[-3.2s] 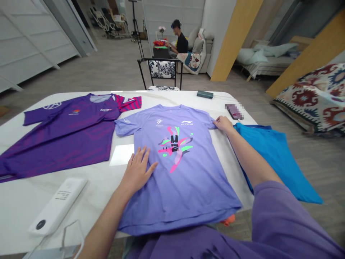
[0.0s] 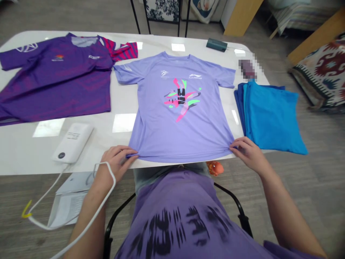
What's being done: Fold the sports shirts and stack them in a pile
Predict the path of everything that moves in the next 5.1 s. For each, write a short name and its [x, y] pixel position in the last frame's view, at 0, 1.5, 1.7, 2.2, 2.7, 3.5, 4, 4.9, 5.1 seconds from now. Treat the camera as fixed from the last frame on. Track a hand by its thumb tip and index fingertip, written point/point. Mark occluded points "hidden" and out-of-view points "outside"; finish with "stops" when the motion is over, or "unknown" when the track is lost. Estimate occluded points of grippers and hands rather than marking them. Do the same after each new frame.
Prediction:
lavender sports shirt with colorful print: [181, 106] [185, 115] [184, 114] [175, 116] [167, 122] [176, 118] [175, 116] [176, 109] [178, 109]
left hand: [137, 157]/[137, 153] [141, 85]/[133, 78] [138, 85]/[126, 77] [132, 150]/[131, 152] [131, 164]/[128, 163] [116, 89]/[118, 92] [118, 89]/[119, 92] [125, 67]/[123, 65] [154, 63]/[154, 57]
right hand: [232, 149]/[230, 147] [214, 87]/[220, 81] [212, 85]/[219, 80] [113, 70]/[122, 72] [108, 79]/[115, 79] [117, 68]/[119, 68] [115, 73]/[116, 70] [112, 38]/[124, 41] [145, 47]/[149, 41]

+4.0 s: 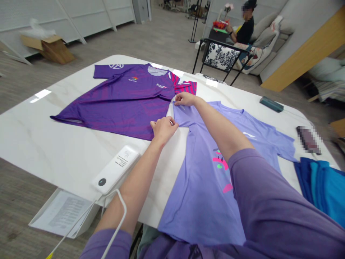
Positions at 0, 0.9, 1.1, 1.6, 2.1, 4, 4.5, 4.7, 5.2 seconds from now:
lavender sports shirt with colorful print: [221, 170] [231, 168] [234, 169] [232, 169] [232, 167] [250, 176] [241, 171] [240, 169] [237, 167]
left hand: [176, 124]/[174, 125] [199, 115]/[198, 113] [230, 121]/[232, 117] [198, 162]/[191, 154] [190, 187]/[183, 179] outside/[234, 257] [218, 204]/[225, 184] [214, 204]/[224, 183] [213, 204]/[220, 181]
right hand: [175, 106]/[175, 103] [194, 86]/[201, 90] [218, 100]/[224, 96] [220, 110]/[221, 112] [218, 109]/[217, 107] [245, 117]/[247, 113] [225, 112]/[225, 111] [227, 111]/[227, 109] [217, 101]/[216, 102]

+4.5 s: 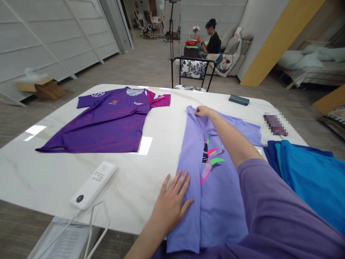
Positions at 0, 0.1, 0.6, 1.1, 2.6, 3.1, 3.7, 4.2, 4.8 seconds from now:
lavender sports shirt with colorful print: [212, 164] [211, 163] [209, 161] [207, 163] [223, 172] [213, 165] [200, 161] [196, 162] [201, 160]
left hand: [189, 198]/[192, 178] [187, 199]/[191, 178] [186, 200]/[188, 176] [189, 210]/[188, 179] unknown
right hand: [195, 115]/[197, 114] [196, 113]/[197, 112] [186, 106]/[187, 107] [183, 106]/[185, 103] [279, 250]/[278, 242] [245, 248]/[238, 221] [223, 218]/[220, 204] [211, 113]/[214, 115] [210, 137]/[214, 139]

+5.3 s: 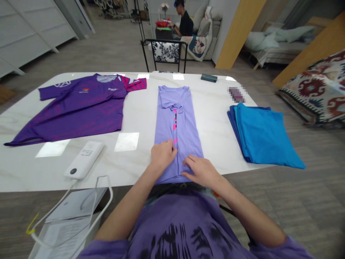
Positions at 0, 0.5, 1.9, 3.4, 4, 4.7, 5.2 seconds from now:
lavender sports shirt with colorful print: [177, 128] [178, 129] [176, 130] [315, 104] [269, 137] [261, 127] [261, 127]
dark purple sports shirt with pink striped sleeve: [82, 108] [82, 108] [82, 108] [82, 108] [82, 108] [82, 108] [93, 114]
left hand: [173, 147]/[172, 148] [176, 188]/[177, 176] [162, 105]/[157, 99] unknown
right hand: [183, 174]/[185, 166] [186, 179]/[185, 176] [188, 104]/[191, 98] outside [269, 121]/[269, 116] [175, 108]/[175, 106] [129, 89]/[133, 86]

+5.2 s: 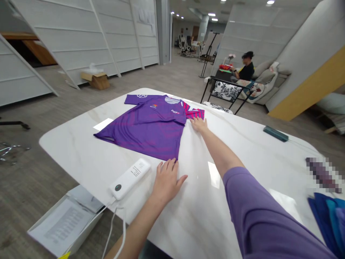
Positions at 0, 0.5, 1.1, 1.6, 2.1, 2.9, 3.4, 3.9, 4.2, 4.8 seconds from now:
dark purple sports shirt with pink striped sleeve: [151, 127] [193, 149] [219, 168] [234, 190] [228, 191] [229, 173] [242, 191] [250, 198] [250, 198] [243, 192]
left hand: [185, 174]/[181, 163] [261, 252]/[247, 214] [247, 225]/[246, 204] [194, 233]/[195, 208] [169, 214]/[164, 211] [173, 216]/[172, 218] [225, 247]/[235, 248] outside [247, 249]/[255, 234] [229, 237]/[234, 205]

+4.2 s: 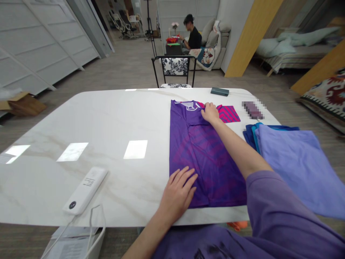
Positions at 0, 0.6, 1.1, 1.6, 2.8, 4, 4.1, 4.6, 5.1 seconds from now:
dark purple sports shirt with pink striped sleeve: [202, 153] [197, 151] [197, 151] [197, 151] [188, 150] [188, 149] [189, 149] [191, 151] [192, 162]
left hand: [195, 189]/[199, 177] [186, 188]/[183, 164] [189, 190]/[183, 164] [232, 120]/[229, 120] [184, 101]/[180, 108] [199, 102]/[197, 100] [199, 103]/[199, 99] [200, 135]/[198, 130] [175, 231]/[186, 212]
right hand: [201, 110]/[203, 106] [172, 109]/[174, 103] [195, 105]/[202, 103] [262, 201]/[261, 200] [208, 204]/[196, 196] [216, 200]/[210, 181] [215, 204]/[208, 183] [215, 213]/[212, 184] [229, 223]/[216, 211]

